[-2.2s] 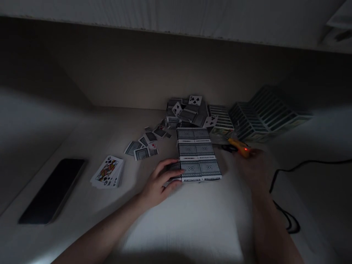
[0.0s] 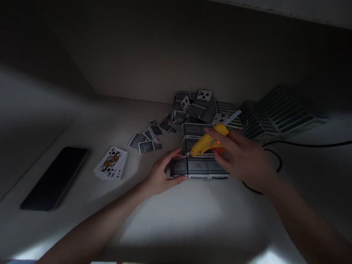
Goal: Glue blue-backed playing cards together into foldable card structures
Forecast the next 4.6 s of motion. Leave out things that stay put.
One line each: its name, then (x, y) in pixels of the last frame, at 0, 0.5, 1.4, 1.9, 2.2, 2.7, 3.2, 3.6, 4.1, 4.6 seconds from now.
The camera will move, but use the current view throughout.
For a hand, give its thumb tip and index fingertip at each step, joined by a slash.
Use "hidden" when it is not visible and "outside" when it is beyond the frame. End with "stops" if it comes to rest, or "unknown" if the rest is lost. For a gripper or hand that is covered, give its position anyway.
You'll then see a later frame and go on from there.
yellow hot glue gun: (212, 139) (205, 138) (198, 137) (196, 137) (196, 137) (198, 138) (198, 140) (200, 140) (203, 143) (203, 146)
right hand: (217, 150)/(207, 131) (215, 147)/(200, 132) (209, 143)/(189, 135) (208, 142)/(188, 138) (209, 142)/(187, 138) (211, 143)/(189, 136) (211, 144)/(189, 138) (213, 144)/(191, 138) (216, 148)/(194, 140) (217, 151)/(194, 143)

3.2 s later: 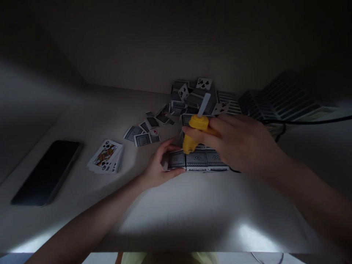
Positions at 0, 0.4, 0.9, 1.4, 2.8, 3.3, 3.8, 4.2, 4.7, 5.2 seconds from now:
yellow hot glue gun: (196, 132) (198, 132) (201, 136) (202, 139) (263, 134) (258, 140) (252, 147) stops
left hand: (184, 172)/(176, 140) (185, 173)/(176, 141) (184, 173)/(177, 142) (185, 175)/(177, 143) (186, 175)/(181, 148) (186, 175)/(182, 149) (183, 173)/(185, 154) (185, 172)/(190, 159) (189, 177)/(192, 156) (192, 180)/(192, 155)
right hand: (210, 137)/(187, 131) (213, 137)/(189, 130) (215, 141)/(192, 133) (216, 144)/(192, 136) (252, 141)/(261, 131) unknown

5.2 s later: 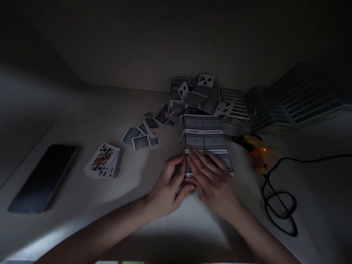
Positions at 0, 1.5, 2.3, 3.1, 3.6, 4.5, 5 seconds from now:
left hand: (193, 188)/(192, 160) (190, 181)/(194, 166) (190, 183)/(192, 166) (193, 187)/(193, 167) (193, 186)/(193, 167) (194, 187)/(193, 167) (194, 189)/(193, 167)

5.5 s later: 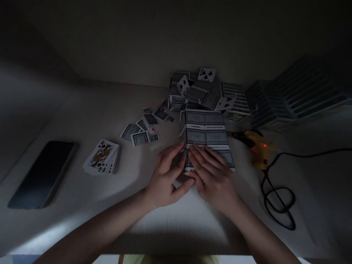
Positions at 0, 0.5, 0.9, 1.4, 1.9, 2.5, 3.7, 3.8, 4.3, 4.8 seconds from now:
left hand: (192, 182)/(192, 161) (190, 182)/(194, 165) (186, 182)/(195, 163) (186, 185)/(195, 164) (187, 184)/(194, 163) (189, 186)/(190, 163) (181, 193)/(193, 169) (180, 191)/(192, 168) (178, 191)/(194, 172) (177, 191)/(195, 172)
right hand: (190, 171)/(187, 154) (191, 172)/(187, 159) (191, 172)/(186, 159) (190, 171)/(185, 160) (190, 171)/(187, 160) (190, 172)/(187, 160) (190, 171)/(189, 164) stops

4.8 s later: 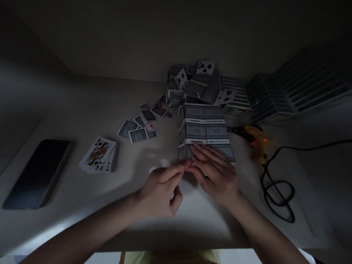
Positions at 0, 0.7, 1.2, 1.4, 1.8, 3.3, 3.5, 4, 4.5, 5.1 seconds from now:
yellow hot glue gun: (260, 141) (260, 141) (260, 141) (260, 141) (260, 141) (283, 128) (255, 126) (217, 128) stops
left hand: (177, 188)/(194, 168) (177, 181)/(189, 155) (177, 185)/(190, 156) (176, 188)/(191, 157) (177, 176)/(186, 151) (179, 173)/(193, 159) (183, 174)/(186, 163) (186, 171)/(177, 174) (180, 167)/(176, 173) (180, 168)/(177, 173)
right hand: (190, 168)/(189, 163) (189, 169)/(188, 161) (188, 168)/(186, 160) (188, 167)/(187, 162) (192, 169)/(187, 163) (267, 141)/(297, 129) (257, 143)/(279, 121) (247, 147)/(233, 128) (244, 149)/(230, 130) (242, 145)/(230, 129)

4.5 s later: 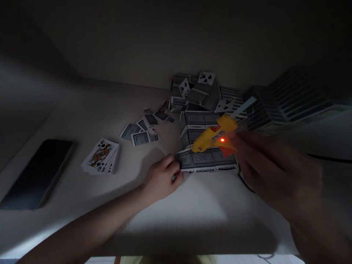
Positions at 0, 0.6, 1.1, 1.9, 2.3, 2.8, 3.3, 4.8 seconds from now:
yellow hot glue gun: (218, 136) (217, 135) (216, 135) (219, 144) (234, 146) (248, 131) (237, 135) (227, 144)
left hand: (180, 171)/(176, 176) (180, 171)/(177, 176) (180, 171)/(177, 176) (181, 171)/(177, 176) (182, 172)/(177, 177) (183, 178)/(189, 153) (187, 177)/(189, 154) (187, 174)/(188, 154)
right hand: (242, 154)/(230, 136) (239, 150)/(229, 135) (235, 150)/(227, 136) (241, 162)/(232, 149) (254, 162)/(252, 147) (247, 150)/(271, 125) (237, 153)/(255, 128) (235, 159)/(241, 136)

